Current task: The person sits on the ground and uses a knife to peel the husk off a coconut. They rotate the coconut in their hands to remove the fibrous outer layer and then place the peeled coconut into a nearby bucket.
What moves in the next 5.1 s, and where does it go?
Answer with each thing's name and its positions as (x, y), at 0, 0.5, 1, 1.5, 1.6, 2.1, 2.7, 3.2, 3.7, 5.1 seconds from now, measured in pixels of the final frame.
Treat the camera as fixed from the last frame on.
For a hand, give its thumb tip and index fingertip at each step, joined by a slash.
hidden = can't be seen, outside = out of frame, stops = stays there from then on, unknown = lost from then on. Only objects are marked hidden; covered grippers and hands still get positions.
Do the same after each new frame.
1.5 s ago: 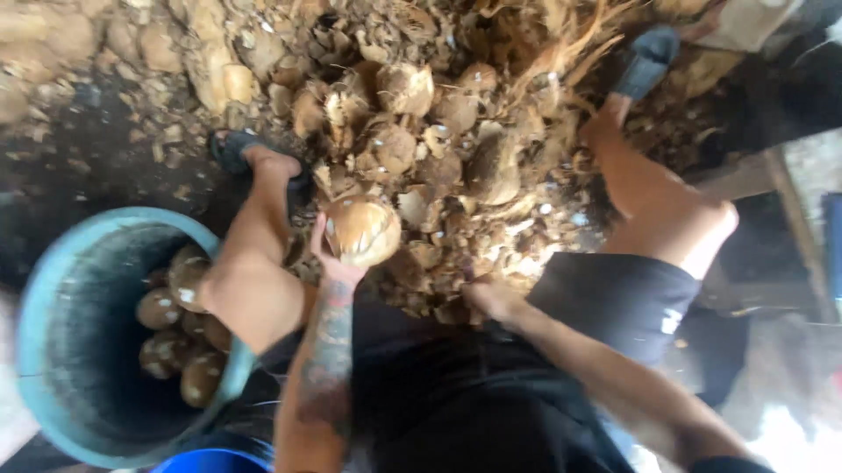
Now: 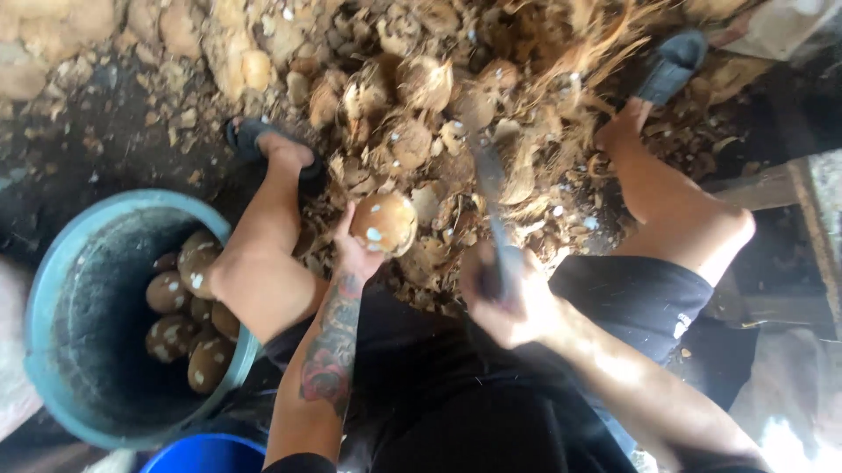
brown coconut with white spots: (384, 222) (390, 229) (385, 227) (380, 226) (382, 223) (385, 239) (386, 222) (391, 227) (380, 212) (395, 223)
large knife with purple handle: (495, 217) (491, 233) (474, 235) (455, 253) (458, 233) (472, 244) (468, 242) (449, 255) (401, 264) (450, 242)
left hand: (352, 197)/(377, 199) (360, 201)/(377, 202) (364, 205)/(374, 197) (340, 202)/(364, 194) (346, 207)/(365, 200) (337, 215)/(366, 198) (346, 206)/(368, 192) (380, 206)/(385, 201) (347, 205)/(366, 197) (374, 209)/(381, 200)
right hand: (463, 293)/(467, 288) (485, 287)/(493, 269) (477, 285)/(486, 300) (469, 303)/(476, 307) (463, 298)/(470, 302) (481, 295)/(484, 303) (481, 299)/(484, 308) (473, 307)/(482, 314) (430, 337)/(443, 342) (470, 296)/(477, 302)

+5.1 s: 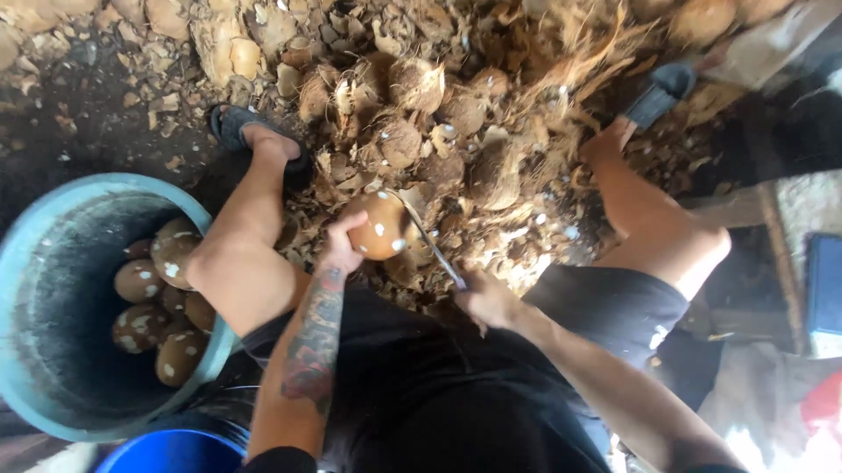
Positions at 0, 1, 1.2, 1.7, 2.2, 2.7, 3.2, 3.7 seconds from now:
brown coconut with white spots: (379, 225) (368, 222) (369, 221) (364, 213) (374, 225) (388, 230) (375, 225) (369, 220)
large knife with purple handle: (433, 246) (417, 254) (425, 238) (421, 251) (436, 220) (403, 261) (418, 249) (438, 233)
left hand: (358, 210)/(366, 200) (348, 198)/(356, 193) (340, 200)/(353, 195) (322, 194)/(349, 187) (334, 202)/(359, 200) (370, 210)/(376, 202) (365, 218)/(366, 200) (331, 200)/(360, 196)
right hand: (451, 300)/(458, 307) (429, 301)/(435, 292) (441, 294)/(447, 286) (432, 299)/(430, 272) (439, 269)/(435, 254) (428, 297)/(428, 276) (443, 293)/(442, 277) (439, 273)/(442, 278)

